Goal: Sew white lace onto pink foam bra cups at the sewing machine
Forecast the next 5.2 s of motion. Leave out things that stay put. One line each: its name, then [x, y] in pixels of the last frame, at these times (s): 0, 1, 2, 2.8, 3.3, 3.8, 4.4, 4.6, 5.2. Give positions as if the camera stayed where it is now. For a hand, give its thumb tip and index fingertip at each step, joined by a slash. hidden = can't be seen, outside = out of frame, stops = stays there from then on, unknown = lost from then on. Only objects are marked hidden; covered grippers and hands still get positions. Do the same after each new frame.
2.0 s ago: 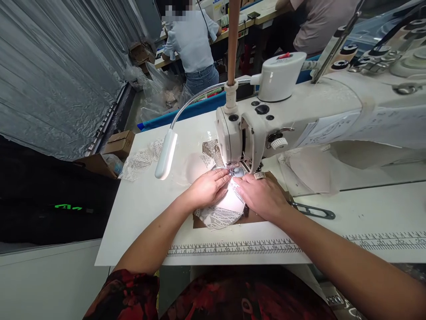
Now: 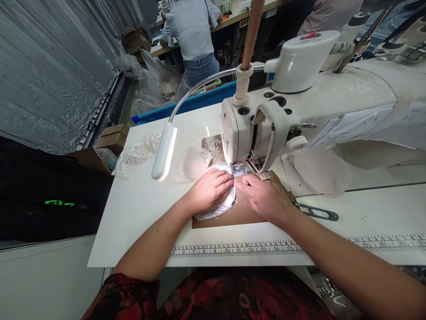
pink foam bra cup with white lace: [220, 194] [218, 185] [215, 177] [213, 174] stops
left hand: [229, 191]/[237, 184] [228, 187]/[236, 179] [226, 187]/[221, 192] [225, 196]/[232, 186] [223, 192]/[230, 183] [221, 196]/[231, 196] stops
right hand: [250, 189]/[238, 188] [248, 186]/[236, 184] [248, 183]/[236, 182] [252, 191]/[236, 185] [249, 191]/[234, 185] [249, 200]/[235, 200] stops

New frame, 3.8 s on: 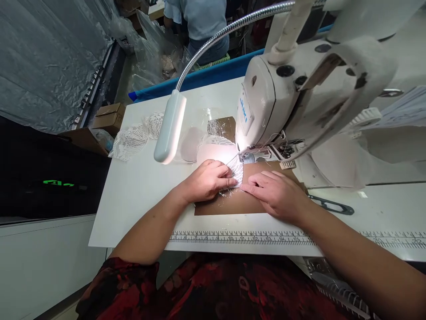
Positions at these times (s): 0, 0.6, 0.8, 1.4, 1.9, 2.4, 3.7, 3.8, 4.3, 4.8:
pink foam bra cup with white lace: [218, 158] [219, 158] [219, 158] [219, 158] [219, 157] [217, 154] [214, 150] [213, 149] [209, 147] [218, 167]
left hand: [228, 184]/[238, 184] [230, 185]/[240, 186] [230, 185]/[240, 185] [230, 185]/[240, 184] [234, 178]/[241, 169] [237, 179]/[242, 167] [233, 172]/[241, 165] [233, 171]/[241, 163] [232, 170]/[236, 158] [231, 201]/[236, 187]
right hand: [258, 190]/[241, 189] [258, 191]/[242, 191] [258, 191]/[242, 191] [257, 190]/[243, 189] [255, 191]/[245, 192] [255, 188]/[246, 190] [262, 177]/[245, 170] [262, 177]/[244, 169] [261, 176]/[244, 168] [261, 176]/[249, 169]

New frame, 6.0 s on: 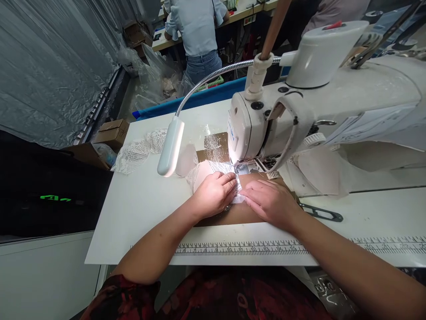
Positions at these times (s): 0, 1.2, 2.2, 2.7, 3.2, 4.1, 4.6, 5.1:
pink foam bra cup with white lace: [212, 175] [208, 169] [203, 179] [225, 210] [227, 222] [229, 226] [239, 226] [240, 228]
black thread snips: [322, 212] [322, 212] [310, 212] [304, 211] [268, 202] [246, 196] [259, 206] [251, 199]
left hand: [237, 192]/[239, 183] [230, 186]/[235, 178] [218, 194]/[221, 196] [225, 198]/[224, 177] [232, 204]/[232, 198] [237, 205]/[242, 201] [211, 199]/[221, 186] [217, 192]/[218, 181]
right hand: [246, 195]/[243, 195] [251, 191]/[240, 188] [275, 205]/[264, 195] [314, 214]/[295, 206] [270, 205]/[254, 192] [241, 198]/[237, 194] [249, 205]/[256, 205] [237, 198]/[237, 201]

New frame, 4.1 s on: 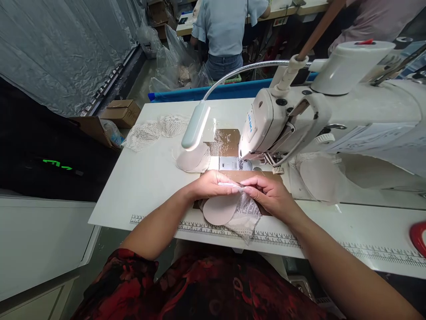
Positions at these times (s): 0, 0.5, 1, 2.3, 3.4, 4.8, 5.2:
pink foam bra cup with white lace: [228, 210] [236, 213] [238, 214] [239, 218] [263, 225] [266, 225] [264, 232]
pink foam bra cup with white lace: [194, 158] [194, 158] [194, 158] [194, 158] [219, 197] [223, 206] [217, 206]
black thread snips: [249, 187] [259, 198] [254, 191] [263, 188] [244, 183] [248, 184] [242, 181]
left hand: [240, 192]/[243, 192] [215, 185]/[226, 176] [223, 178]/[226, 170] [231, 185]/[223, 188] [223, 184]/[228, 170] [216, 195]/[223, 183] [224, 187]/[228, 174]
right hand: [244, 187]/[239, 185] [249, 196]/[255, 198] [240, 188]/[239, 191] [246, 191]/[244, 177] [234, 183]/[236, 190] [236, 188]/[237, 193] [232, 184]/[236, 190]

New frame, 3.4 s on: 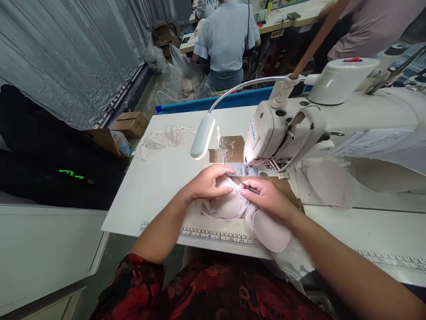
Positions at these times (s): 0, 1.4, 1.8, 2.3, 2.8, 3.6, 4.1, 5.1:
pink foam bra cup with white lace: [273, 231] [275, 231] [274, 238] [274, 237] [274, 237] [274, 237] [276, 239] [178, 134]
pink foam bra cup with white lace: [226, 203] [231, 212] [225, 211] [227, 210] [228, 210] [228, 214] [226, 226] [143, 146]
black thread snips: [251, 188] [256, 190] [249, 187] [251, 182] [249, 191] [246, 192] [292, 212] [185, 157]
left hand: [230, 190]/[235, 176] [224, 201]/[230, 189] [231, 193]/[235, 180] [239, 193]/[238, 192] [242, 193]/[241, 192] [244, 197]/[233, 200] [232, 217]/[230, 203] [165, 150]/[159, 139]
right hand: [241, 189]/[243, 196] [243, 194]/[244, 199] [240, 190]/[243, 196] [250, 184]/[242, 179] [243, 192]/[239, 190] [241, 193]/[238, 193] [273, 221]/[274, 210] [187, 158]/[178, 154]

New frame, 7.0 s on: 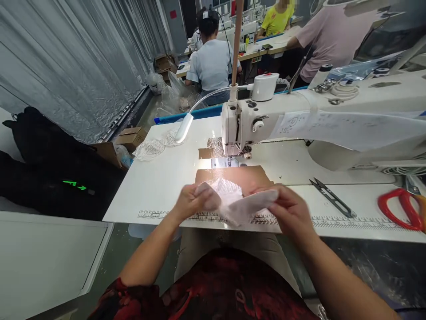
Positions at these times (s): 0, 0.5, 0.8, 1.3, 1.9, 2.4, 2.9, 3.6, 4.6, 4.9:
pink foam bra cup with loose lace: [221, 193] [153, 175] [158, 178] stops
pink foam bra cup with loose lace: [252, 204] [264, 197] [219, 211] [223, 210] [224, 202] [227, 200] [217, 226] [225, 215] [237, 205] [218, 191]
left hand: [210, 190]/[207, 198] [178, 185]/[178, 176] [216, 220]/[215, 214] [210, 196]/[212, 209] [209, 192]/[218, 186] [205, 199]/[215, 212] [214, 218]/[227, 191] [206, 212]/[214, 219] [169, 187]/[192, 194] [220, 208]/[226, 194]
right hand: [269, 198]/[265, 196] [245, 214]/[243, 219] [225, 203]/[230, 201] [219, 209]/[217, 200] [224, 200]/[224, 197] [246, 193]/[247, 193] [221, 225]/[225, 224] [230, 203]/[224, 205] [253, 188]/[249, 192] [225, 192]/[226, 195]

